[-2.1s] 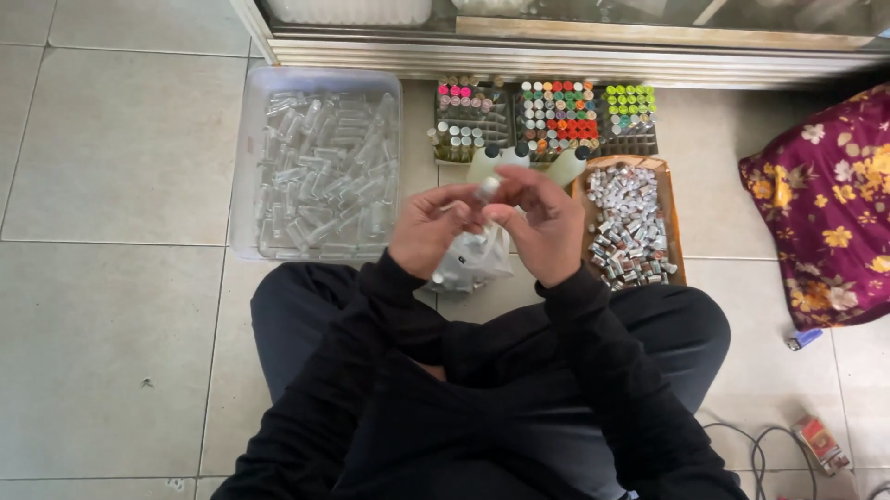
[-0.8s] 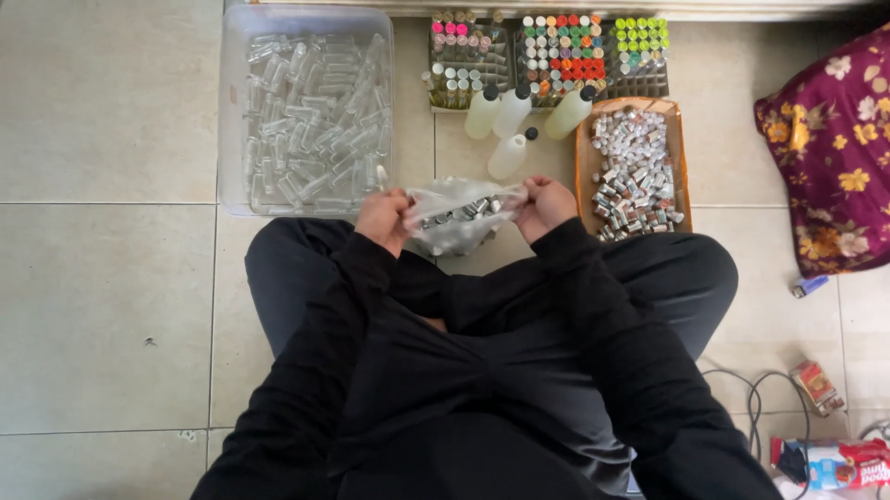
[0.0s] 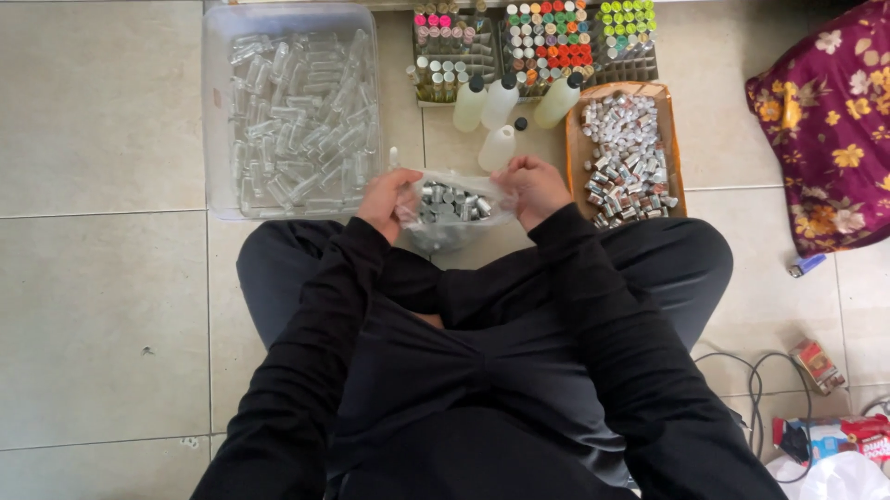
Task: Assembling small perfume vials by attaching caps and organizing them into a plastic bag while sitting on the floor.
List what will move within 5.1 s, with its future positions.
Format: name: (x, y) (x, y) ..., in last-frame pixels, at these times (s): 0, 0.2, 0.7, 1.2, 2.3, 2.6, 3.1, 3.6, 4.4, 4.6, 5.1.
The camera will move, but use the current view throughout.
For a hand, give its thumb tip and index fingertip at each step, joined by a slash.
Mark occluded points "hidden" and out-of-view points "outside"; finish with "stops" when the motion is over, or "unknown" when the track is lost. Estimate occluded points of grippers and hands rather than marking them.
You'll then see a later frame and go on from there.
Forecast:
small glass roll-on vial: (394, 158) (397, 166) (398, 170) (377, 192) outside outside outside outside outside outside outside
clear plastic bag of silver caps: (453, 211) (449, 212) (444, 213) (448, 211) outside outside (495, 15) (510, 12) outside (493, 3) (493, 7)
silver vial cap: hidden hidden hidden hidden hidden hidden hidden hidden outside (556, 12) hidden
left hand: (423, 174)/(402, 187) (425, 180)/(414, 191) (426, 186)/(418, 199) (415, 198)/(395, 209) outside outside outside outside outside outside outside
right hand: (494, 177)/(509, 170) (497, 179)/(500, 172) (469, 201)/(457, 189) (496, 186)/(512, 194) outside outside outside outside outside outside outside

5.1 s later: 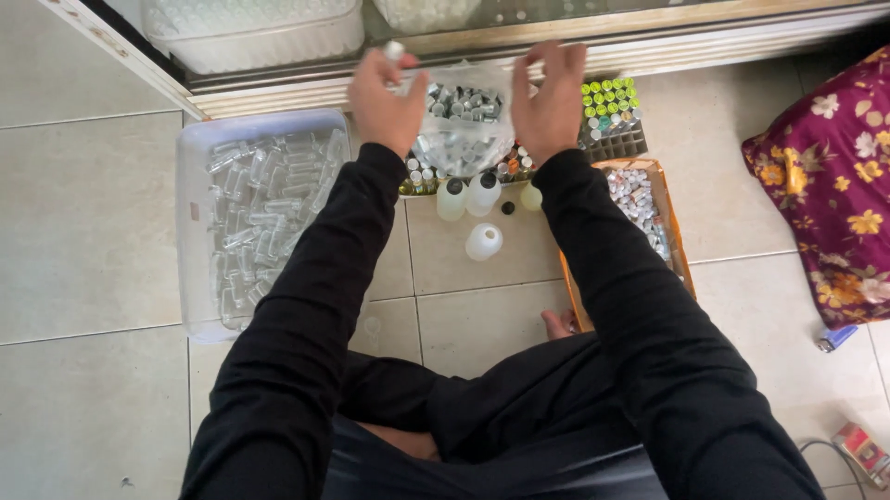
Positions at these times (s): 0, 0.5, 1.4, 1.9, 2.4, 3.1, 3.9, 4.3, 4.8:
small glass roll-on vial: (392, 58) (398, 41) (378, 116) (372, 82) (375, 247) (439, 306) (426, 314) (429, 309) (441, 312)
silver vial cap: hidden hidden (523, 134) (543, 123) (562, 202) (486, 280) (460, 297) (455, 297) (462, 304)
left hand: (422, 79)/(400, 87) (431, 62)/(404, 79) (422, 128)/(410, 126) (412, 99)/(394, 114) (366, 235)/(399, 246) (432, 304)/(450, 296) (440, 311)/(448, 298) (442, 313)/(442, 296) (452, 319)/(449, 299)
right hand: (520, 63)/(528, 61) (500, 51)/(526, 69) (511, 109)/(515, 120) (536, 114)/(549, 110) (537, 202)/(543, 187) (491, 278)/(482, 267) (474, 297)/(464, 283) (466, 295)/(460, 294) (472, 284)/(470, 316)

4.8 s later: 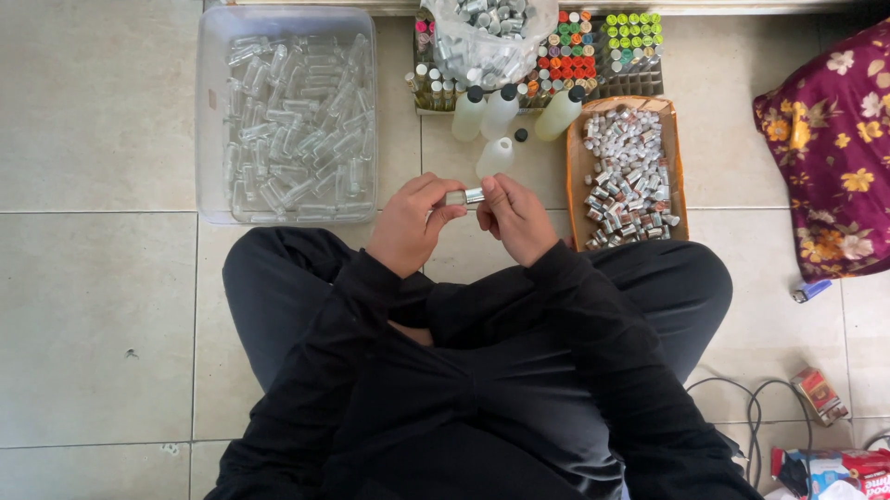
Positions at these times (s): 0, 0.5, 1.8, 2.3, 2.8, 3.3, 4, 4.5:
small glass roll-on vial: (455, 199) (452, 192) (446, 196) (447, 197) (452, 195) (466, 190) (558, 118) (513, 143)
silver vial cap: (474, 196) (472, 188) (467, 192) (465, 193) (465, 189) (479, 178) (600, 110) (543, 130)
left hand: (464, 205)/(464, 188) (461, 197)/(461, 186) (459, 201)/(457, 187) (459, 201)/(457, 190) (461, 202)/(457, 183) (460, 202)/(460, 182) (344, 162)/(355, 132) (357, 175)/(360, 142)
right hand: (487, 175)/(480, 211) (474, 190)/(467, 182) (481, 185)/(469, 179) (475, 182)/(465, 192) (472, 179)/(462, 193) (486, 178)/(475, 164) (572, 117)/(593, 85) (504, 151)/(538, 102)

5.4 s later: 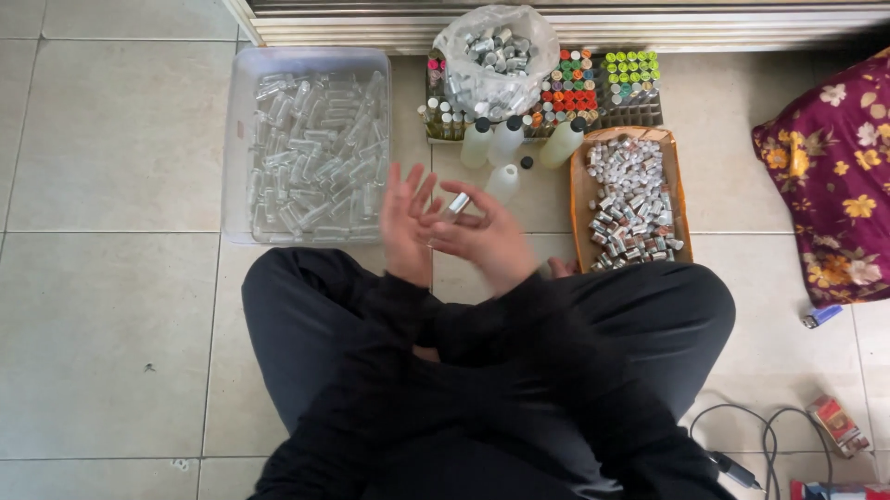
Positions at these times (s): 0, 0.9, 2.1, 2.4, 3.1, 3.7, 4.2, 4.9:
small glass roll-on vial: (446, 217) (499, 182) (438, 232) (561, 132) (505, 179) (464, 203) (467, 196) (443, 205)
silver vial cap: (459, 203) (525, 172) (453, 222) (599, 118) (533, 168) (482, 195) (486, 188) (458, 194)
left hand: (407, 184)/(393, 160) (379, 181)/(385, 148) (403, 200)/(404, 164) (340, 185)/(353, 147) (390, 175)/(390, 149) (456, 189)/(424, 147) (441, 171)/(416, 142) (419, 171)/(432, 141)
right hand: (437, 226)/(450, 178) (488, 182)/(536, 139) (424, 237)/(457, 198) (555, 128)/(591, 91) (493, 178)/(540, 139) (440, 210)/(480, 160) (471, 194)/(502, 164) (430, 216)/(462, 165)

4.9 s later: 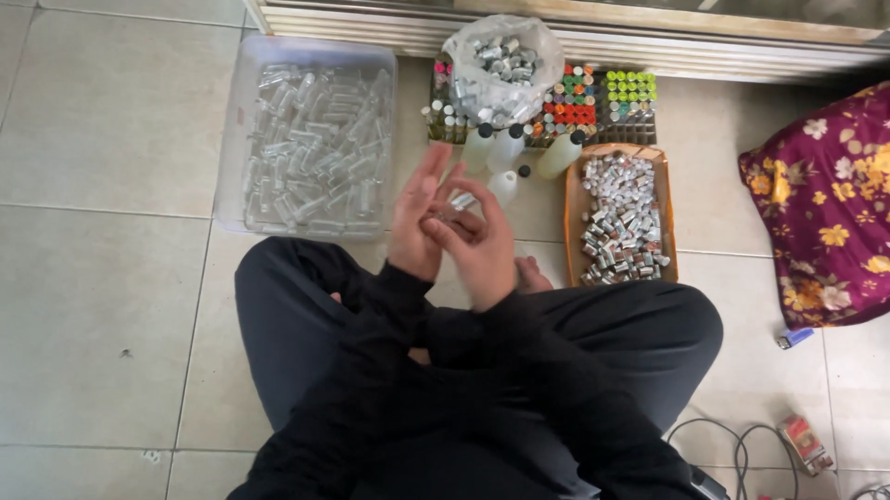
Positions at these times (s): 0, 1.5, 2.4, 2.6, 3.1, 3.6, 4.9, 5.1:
small glass roll-on vial: (448, 210) (456, 211) (539, 172) (445, 211) (443, 206) (457, 200) (467, 202) (473, 198)
silver vial cap: (463, 200) (474, 204) (568, 168) (459, 200) (458, 195) (471, 188) (493, 190) (495, 184)
left hand: (427, 175)/(440, 147) (439, 177)/(444, 169) (386, 175)/(393, 157) (437, 181)/(427, 159) (439, 177)/(427, 152) (443, 180)/(426, 155) (418, 173)/(418, 158) (421, 183)/(419, 167)
right hand: (435, 220)/(469, 173) (433, 224)/(479, 174) (537, 191)/(564, 168) (434, 216)/(470, 170) (468, 191)/(510, 151) (443, 206)/(471, 163) (490, 197)/(512, 176) (468, 197)/(483, 162)

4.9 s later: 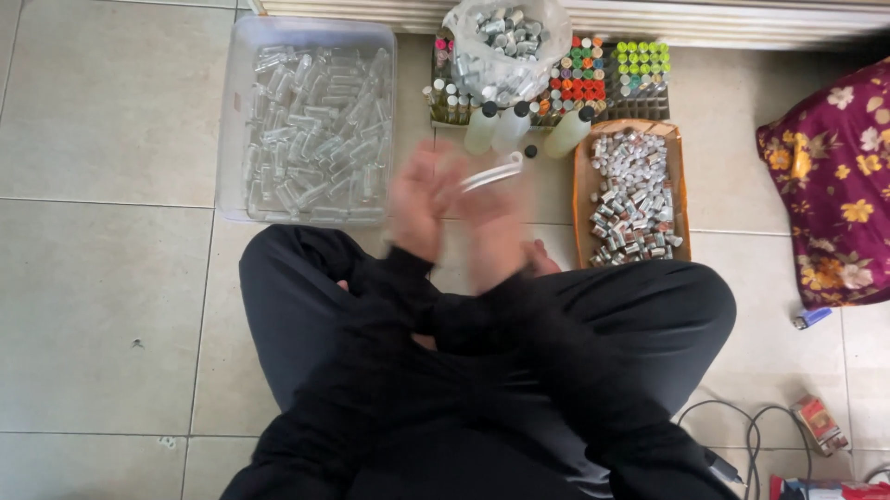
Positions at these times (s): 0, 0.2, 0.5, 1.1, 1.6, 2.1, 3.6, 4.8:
small glass roll-on vial: (470, 185) (476, 181) (455, 194) (450, 190) (442, 201) (443, 205) (455, 203) (515, 165)
silver vial cap: (496, 172) (498, 166) (479, 182) (465, 180) (457, 190) (459, 194) (472, 193) (548, 156)
left hand: (419, 156)/(419, 141) (422, 167)/(420, 150) (411, 152)/(403, 142) (428, 169)/(411, 142) (436, 164)/(411, 142) (428, 171)/(420, 143) (406, 171)/(410, 152) (377, 159)/(392, 154)
right hand: (494, 179)/(516, 157) (471, 180)/(486, 142) (476, 182)/(505, 154) (445, 202)/(466, 152) (428, 206)/(455, 169) (428, 201)/(458, 181) (439, 194)/(458, 182) (516, 163)/(540, 124)

